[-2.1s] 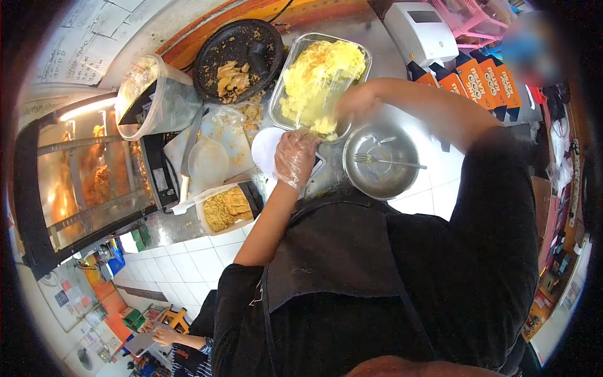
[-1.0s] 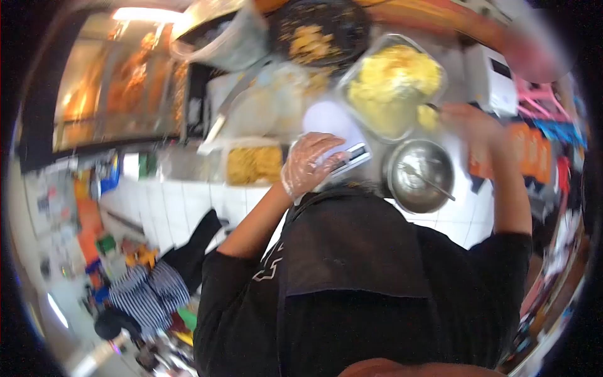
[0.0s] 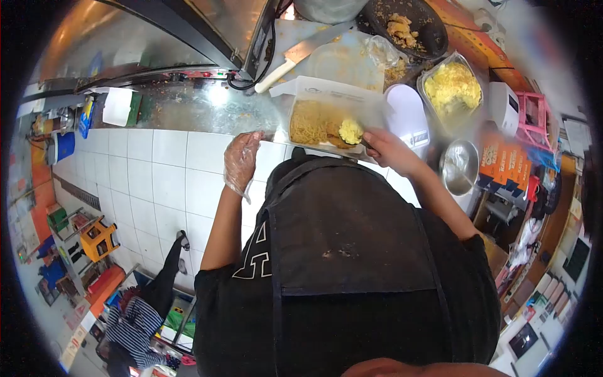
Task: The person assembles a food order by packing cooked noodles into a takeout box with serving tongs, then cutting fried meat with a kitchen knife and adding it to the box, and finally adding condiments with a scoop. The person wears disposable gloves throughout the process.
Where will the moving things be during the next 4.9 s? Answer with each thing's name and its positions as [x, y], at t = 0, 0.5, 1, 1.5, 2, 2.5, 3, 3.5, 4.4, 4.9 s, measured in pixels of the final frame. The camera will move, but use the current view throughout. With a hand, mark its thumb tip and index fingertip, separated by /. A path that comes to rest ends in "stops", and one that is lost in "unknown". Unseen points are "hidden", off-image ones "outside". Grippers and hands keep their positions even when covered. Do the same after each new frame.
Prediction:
black serving scoop: [352, 132] [335, 132] [320, 135] [314, 133] [321, 134] [473, 132] [470, 111] [464, 116] [462, 118] [464, 130]
left hand: [257, 136]/[260, 135] [263, 131]/[265, 130] [262, 130]/[265, 129] [260, 132]/[262, 129] [265, 131]/[267, 128] [265, 123]/[270, 125] [305, 123]/[308, 125] [363, 149]/[361, 149] [367, 156]/[360, 154] [319, 156]/[319, 156]
right hand: [366, 135]/[359, 141] [345, 136]/[342, 134] [337, 147]/[331, 126] [332, 143]/[323, 120] [340, 149]/[334, 128] [475, 151]/[482, 140] [476, 125]/[473, 114] [469, 130]/[466, 122] [466, 118]/[470, 125] [477, 129]/[467, 126]

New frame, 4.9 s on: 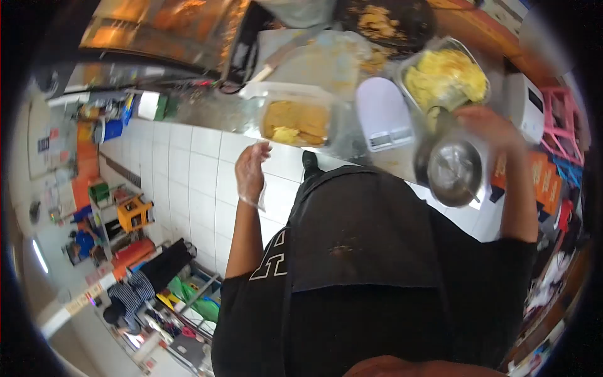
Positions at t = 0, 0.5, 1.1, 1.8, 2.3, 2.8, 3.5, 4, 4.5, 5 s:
black serving scoop: [439, 119] [281, 120] [420, 106] [441, 111] [451, 113] [460, 108] [453, 115] stops
left hand: [257, 146]/[267, 147] [196, 147]/[208, 146] [194, 155]/[207, 156] [192, 182]/[202, 182] [188, 178]/[198, 178] [199, 180]/[207, 185] [220, 186]/[220, 188] [219, 182]/[220, 183] [217, 186]/[218, 184] [190, 143]/[201, 146]
right hand: [456, 117]/[448, 115] [301, 138]/[298, 115] [420, 129]/[431, 108] [442, 120]/[448, 110] [450, 115]/[454, 113] [457, 117]/[464, 116] [270, 75]/[261, 47] [257, 103]/[251, 83] [257, 118]/[246, 94] [329, 144]/[345, 147]

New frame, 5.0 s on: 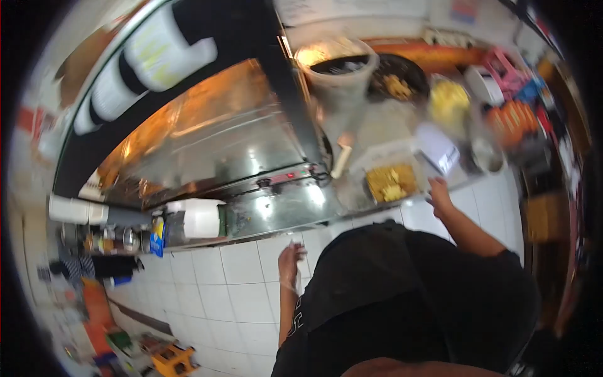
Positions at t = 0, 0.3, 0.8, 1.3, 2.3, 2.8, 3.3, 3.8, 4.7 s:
takeout box of noodles and fried meat: [391, 180] [391, 180] [402, 175] [431, 167] [339, 207] stops
left hand: [290, 244]/[300, 245] [348, 192]/[353, 196] [372, 168]/[376, 172] [389, 178]/[382, 185] [301, 290]/[295, 295] [271, 292]/[276, 296] [267, 283]/[268, 289] [271, 284]/[271, 292] unknown
right hand: [429, 178]/[432, 180] [423, 179]/[416, 185] [421, 165]/[417, 180] [433, 170]/[428, 169] [367, 136]/[353, 122] [199, 119]/[174, 95] [197, 125]/[176, 97] [196, 125]/[177, 94] [207, 122]/[196, 94]

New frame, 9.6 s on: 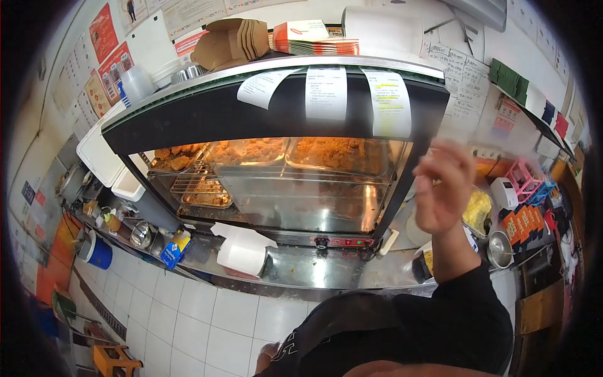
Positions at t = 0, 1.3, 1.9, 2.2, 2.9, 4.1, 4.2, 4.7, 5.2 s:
right hand: [414, 173]/[418, 154] [448, 186]/[438, 119] [270, 152]/[228, 90] [262, 121]/[253, 91] [272, 143]/[258, 122] [403, 321]/[406, 311] [408, 330]/[412, 324] [389, 371]/[387, 372] [391, 346]/[395, 342]

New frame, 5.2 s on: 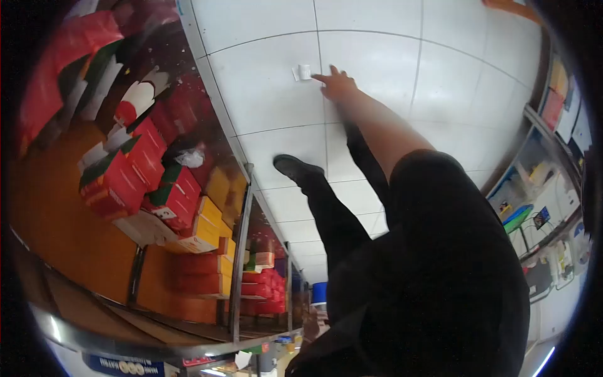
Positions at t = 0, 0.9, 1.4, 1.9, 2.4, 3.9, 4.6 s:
short white order receipt: [302, 73] [313, 339] outside outside outside stops
left hand: [310, 310]/[316, 307] [301, 322]/[305, 308] outside outside outside outside [302, 320]/[303, 316]
right hand: [326, 89]/[316, 75] [318, 336]/[302, 321] outside outside outside outside outside

